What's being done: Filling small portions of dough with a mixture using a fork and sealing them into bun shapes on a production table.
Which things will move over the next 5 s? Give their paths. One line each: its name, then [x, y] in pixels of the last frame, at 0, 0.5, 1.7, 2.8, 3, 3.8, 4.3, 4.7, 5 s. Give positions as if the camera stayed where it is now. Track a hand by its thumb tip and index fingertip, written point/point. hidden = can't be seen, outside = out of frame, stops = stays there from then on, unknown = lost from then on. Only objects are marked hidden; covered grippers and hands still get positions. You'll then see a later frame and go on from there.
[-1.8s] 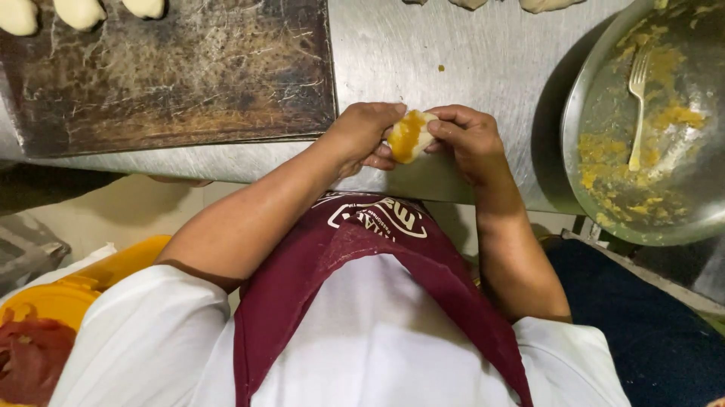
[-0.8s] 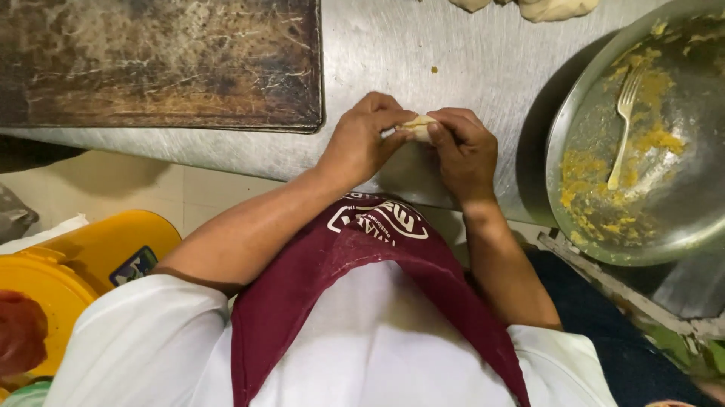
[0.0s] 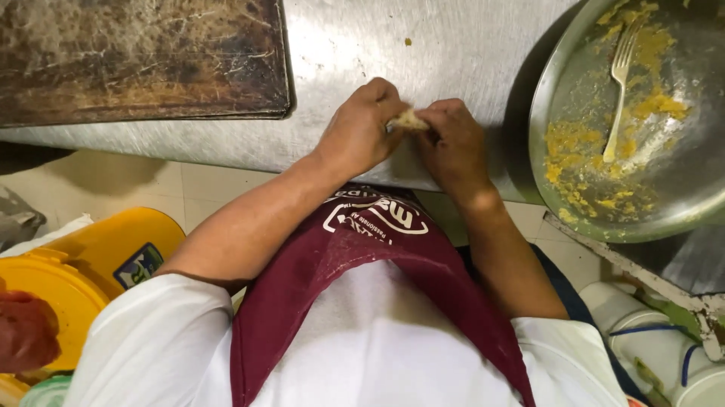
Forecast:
filled dough bun: [409, 121] [400, 116] outside outside stops
filled dough bun: hidden hidden hidden hidden hidden outside [356, 100] [357, 114] [378, 122]
left hand: [406, 129]/[406, 110] [394, 124]/[397, 61] outside outside [304, 26]/outside [274, 82]/[285, 62] [362, 153]/[376, 129] [350, 187]/[361, 126] [365, 122]/[380, 79]
right hand: [414, 128]/[418, 116] [401, 118]/[413, 69] outside outside outside outside [404, 114]/[415, 83] [395, 48]/[375, 34] [486, 133]/[494, 119]

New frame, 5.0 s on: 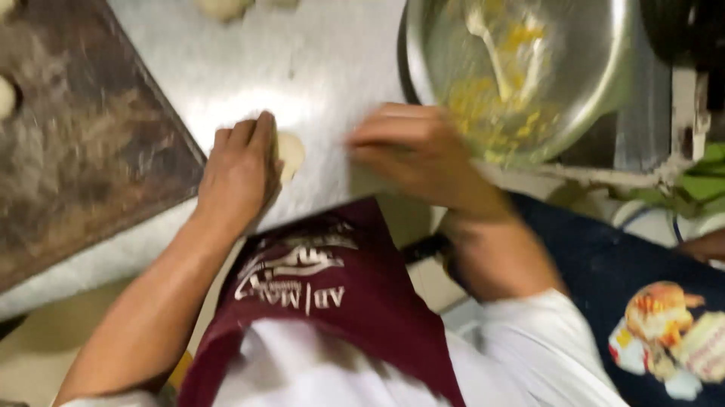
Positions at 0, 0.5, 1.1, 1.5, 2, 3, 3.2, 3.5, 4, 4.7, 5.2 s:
filled dough bun: [285, 155] [324, 164] [385, 100] [392, 64] [391, 8] hidden hidden hidden hidden hidden hidden
metal fork: [489, 47] [491, 48] [570, 18] outside outside [605, 21] [610, 33] [552, 116] [501, 119] hidden hidden
steel bowl of yellow filling: [519, 51] [519, 51] [510, 43] [509, 31] [502, 37] [567, 10] hidden hidden hidden [547, 51] [573, 48]
left hand: [275, 160]/[267, 118] [310, 175]/[312, 155] [424, 62]/[402, 92] [419, 46]/[399, 64] [418, 19]/[404, 19] outside unknown
right hand: [366, 123]/[368, 109] [497, 45]/[498, 44] [581, 46]/[570, 43] [572, 12]/outside [571, 6]/outside [562, 14]/[558, 21] [615, 37]/[611, 63] [551, 120]/[547, 108] [500, 152]/[495, 133] [540, 105]/[516, 83] [523, 153]/[514, 131]

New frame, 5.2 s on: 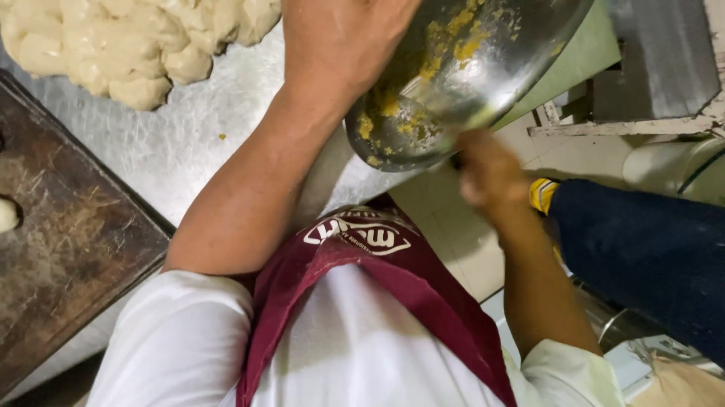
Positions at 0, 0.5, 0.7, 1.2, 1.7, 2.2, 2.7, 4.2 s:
filled dough bun: hidden hidden hidden [199, 155] [249, 149] [356, 85] [332, 143] [256, 214]
metal fork: hidden [409, 161] [417, 153] [440, 128] [422, 133] [419, 107] [429, 60] [380, 41]
steel bowl of yellow filling: [464, 57] [460, 64] [444, 50] [385, 41] stops
left hand: outside/[377, 39] [363, 8]/[352, 45] [310, 27]/[314, 9] [200, 162]/[191, 145] [228, 164]/[237, 143] [315, 65]/[342, 74] [326, 173]/[325, 110] [245, 227]/[222, 191]
right hand: [475, 156]/[459, 136] [418, 193]/[408, 165] [416, 187]/[408, 155] [418, 169]/[409, 138] [402, 178]/[398, 143] [423, 141]/[405, 127] [401, 104]/[393, 85] [253, 211]/[225, 185]

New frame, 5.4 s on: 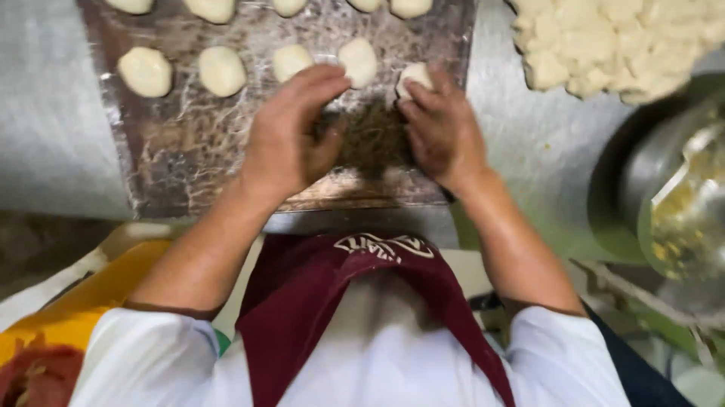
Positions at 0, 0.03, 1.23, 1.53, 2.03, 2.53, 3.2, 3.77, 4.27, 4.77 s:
portion of raw dough: hidden hidden hidden outside outside outside outside [721, 318] [600, 265] [560, 230]
small dough scrap: hidden hidden hidden hidden hidden hidden hidden hidden [580, 206] [520, 141]
left hand: [332, 127]/[348, 92] [333, 127]/[354, 92] [458, 158]/[477, 85] [537, 138]/[550, 84] [609, 136]/[634, 90] outside outside [706, 314]/[711, 288] [641, 262]/[617, 232] [531, 208]/[539, 208]
right hand: [417, 113]/[430, 84] [417, 124]/[422, 100] outside outside outside outside outside [686, 293]/[695, 280] [572, 255]/[597, 241] [550, 244]/[561, 205]

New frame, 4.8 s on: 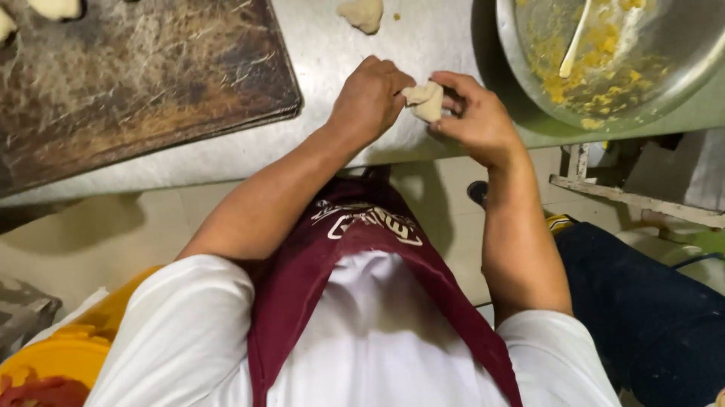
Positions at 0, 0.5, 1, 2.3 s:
portion of raw dough: [425, 101] [439, 96] [422, 86] [529, 78]
metal fork: [581, 25] [581, 25] [581, 25] outside
steel bowl of yellow filling: [612, 34] [612, 34] [612, 34] outside
left hand: [403, 94]/[412, 90] [434, 152]/[443, 114] [424, 163]/[427, 104] outside
right hand: [433, 128]/[432, 78] [471, 85]/[467, 64] [429, 53]/[424, 44] outside

